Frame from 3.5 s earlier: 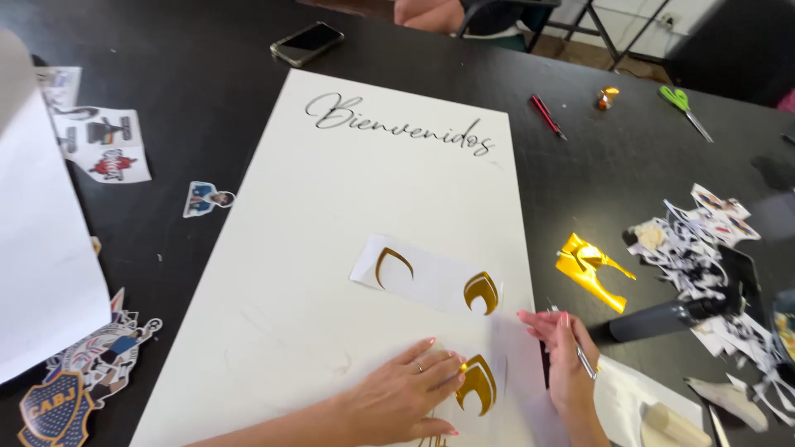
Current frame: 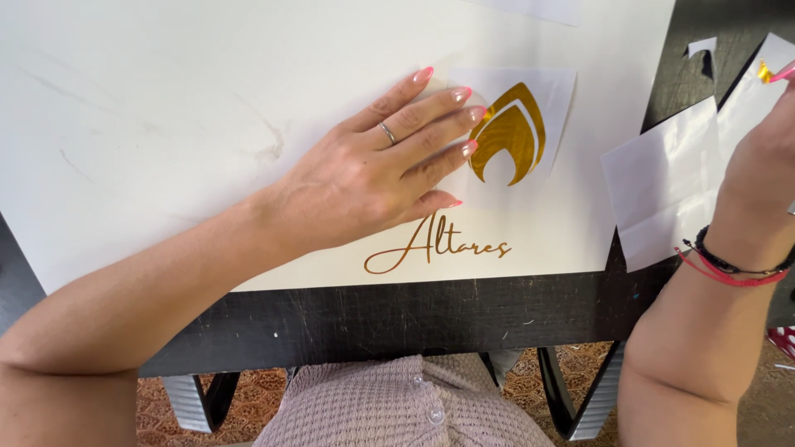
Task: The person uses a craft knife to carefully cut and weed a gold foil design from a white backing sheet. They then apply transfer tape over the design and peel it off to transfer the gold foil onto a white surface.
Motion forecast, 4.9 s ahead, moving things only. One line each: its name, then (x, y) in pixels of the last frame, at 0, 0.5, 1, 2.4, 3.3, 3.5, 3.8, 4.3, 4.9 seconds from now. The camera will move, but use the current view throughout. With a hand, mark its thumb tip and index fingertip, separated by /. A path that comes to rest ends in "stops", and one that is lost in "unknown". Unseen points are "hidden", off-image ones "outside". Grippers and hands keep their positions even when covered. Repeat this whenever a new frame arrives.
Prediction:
silver craft knife: hidden hidden hidden (591, 221) (596, 218) (610, 217) (610, 182) (597, 185) (596, 184)
left hand: (471, 200)/(466, 142) (473, 201)/(465, 143) (470, 196)/(470, 132) (484, 142)/(464, 140) (491, 137)/(490, 135) (486, 147)/(488, 126) (482, 142)/(485, 124) (484, 132)/(481, 126) (485, 145)/(481, 125)

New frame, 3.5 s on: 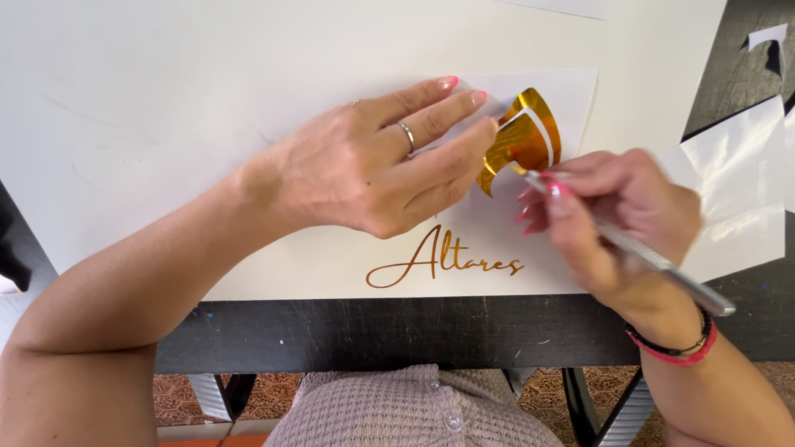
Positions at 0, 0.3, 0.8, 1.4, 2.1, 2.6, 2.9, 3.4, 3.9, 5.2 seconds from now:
silver craft knife: (624, 242) (628, 200) (613, 201) (612, 200) (612, 199) (611, 200) (611, 200) (612, 200) (613, 199) (650, 194)
left hand: (477, 165)/(481, 141) (473, 159)/(478, 137) (475, 148)/(475, 139) (477, 161)/(474, 138) (464, 160)/(460, 155) (472, 169)/(470, 145) (466, 162)/(464, 155) (466, 163)/(465, 151) (468, 204)/(463, 151) (473, 170)/(484, 148)
right hand: (559, 186)/(570, 186) (577, 144)/(596, 138) (566, 137)/(581, 143) (566, 139)/(579, 141) (565, 140)/(582, 144) (567, 142)/(582, 142) (566, 140)/(577, 141) (564, 140)/(580, 144) (565, 141)/(583, 144) (626, 156)/(624, 125)

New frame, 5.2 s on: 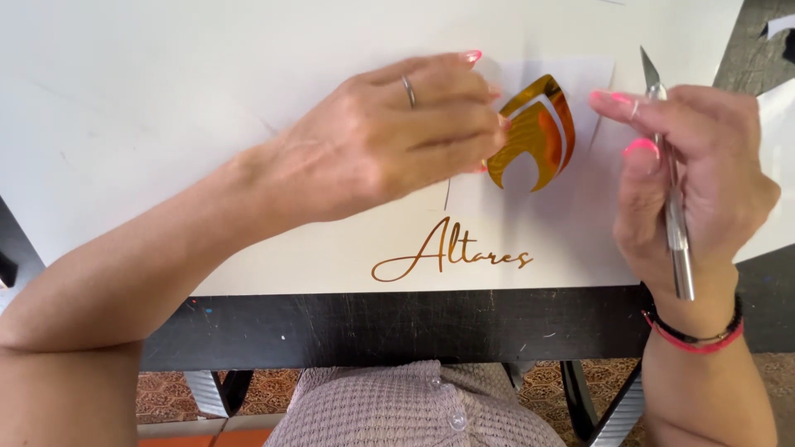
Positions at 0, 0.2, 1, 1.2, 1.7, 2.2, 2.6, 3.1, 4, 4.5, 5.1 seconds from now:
silver craft knife: (671, 180) (699, 169) (617, 192) (618, 181) (615, 164) (603, 187) (608, 237) (648, 282) (614, 269) (611, 269) (589, 276)
gold foil outer arch of the flame design: (547, 83) (547, 83) (547, 83) (547, 83) (547, 83) (547, 83) (547, 83) (547, 83) (547, 83) (575, 87) (586, 93)
left hand: (490, 156)/(503, 133) (498, 176)/(546, 63) (498, 201)/(556, 89) (497, 236)/(529, 109) (487, 247)/(528, 116) (486, 248)/(517, 115) (484, 254)/(521, 117) (490, 239)/(523, 116) (498, 244)/(529, 104) (502, 256)/(545, 126) (536, 265)/(609, 139)
right hand: (648, 141)/(643, 110) (683, 125)/(676, 89) (597, 133)/(586, 107) (600, 133)/(586, 110) (585, 109)/(613, 96) (576, 156)/(563, 116) (586, 200)/(573, 166) (649, 240)/(665, 213) (593, 212)/(604, 220) (589, 208)/(598, 219) (570, 220)/(583, 208)

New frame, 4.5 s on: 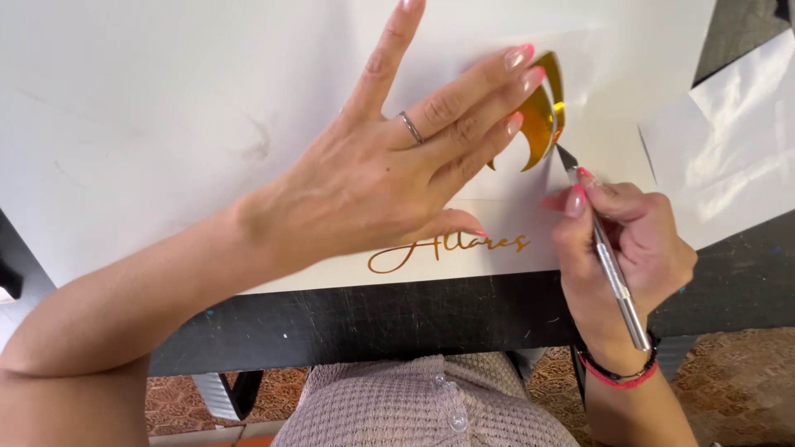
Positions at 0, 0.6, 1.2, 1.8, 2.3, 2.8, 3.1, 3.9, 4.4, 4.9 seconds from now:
silver craft knife: (605, 248) (585, 258) (588, 243) (587, 244) (587, 245) (587, 245) (587, 246) (600, 252) stops
gold foil outer arch of the flame design: (548, 61) (550, 60) (555, 60) (555, 60) (555, 60) (555, 60) (555, 60) (555, 60) (553, 40) (541, 51)
left hand: (492, 240)/(524, 105) (529, 249)/(592, 115) (528, 210)/(564, 121) (528, 203)/(562, 116) (533, 197)/(565, 113) (525, 188)/(562, 105) (529, 185)/(560, 101) (540, 176)/(572, 80) (545, 178)/(556, 56) (549, 171)/(552, 53)
right hand: (579, 188)/(590, 198) (562, 202)/(575, 190) (567, 193)/(573, 190) (568, 193)/(571, 195) (566, 194)/(571, 193) (567, 195)/(571, 193) (567, 191)/(570, 192) (572, 195)/(581, 199) stops

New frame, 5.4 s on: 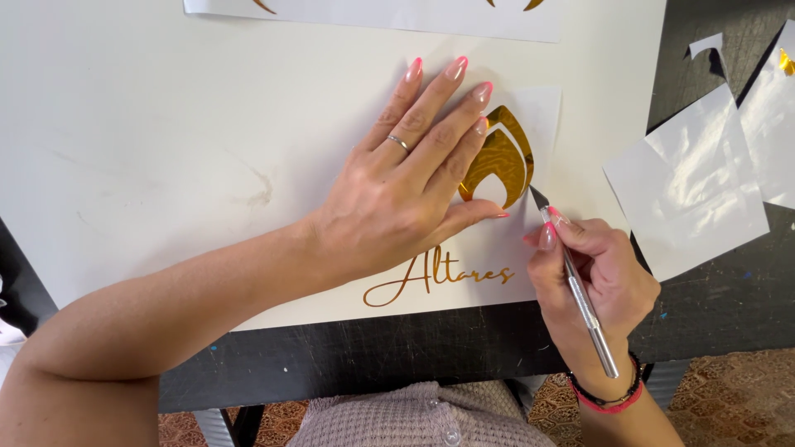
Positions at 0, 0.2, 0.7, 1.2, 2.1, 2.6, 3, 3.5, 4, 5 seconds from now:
silver craft knife: (575, 282) (576, 282) (577, 282) (577, 281) (578, 281) (578, 282) (582, 281) (584, 281) (589, 279) (583, 261)
left hand: (521, 212)/(479, 125) (512, 199)/(470, 142) (450, 135)/(493, 104) (503, 230)/(508, 115) (472, 154)/(451, 170) (466, 173)/(458, 172) (473, 177)/(466, 168) (478, 178)/(481, 173) (473, 189)/(482, 179) (456, 194)/(462, 182)

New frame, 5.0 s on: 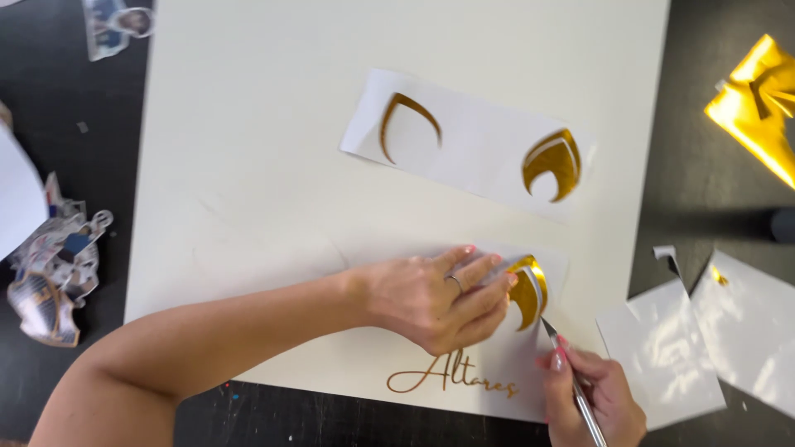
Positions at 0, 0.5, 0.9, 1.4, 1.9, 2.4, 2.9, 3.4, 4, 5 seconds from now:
silver craft knife: (579, 391) (580, 390) (580, 392) (587, 418) stops
left hand: (496, 307)/(501, 299) (494, 303)/(500, 299) (495, 305)/(495, 298) (506, 297)/(498, 294) (509, 298)/(498, 297) (507, 299)/(496, 295) (505, 303)/(507, 295) (505, 307)/(507, 295) (503, 303)/(506, 292) (498, 299)/(520, 283)
right hand: (561, 352)/(560, 349) (563, 354)/(562, 357) (564, 353)/(563, 356) (563, 356)/(567, 356) (563, 354)/(568, 358) (563, 356)/(568, 359) (563, 355)/(568, 356) (564, 356)/(568, 360) stops

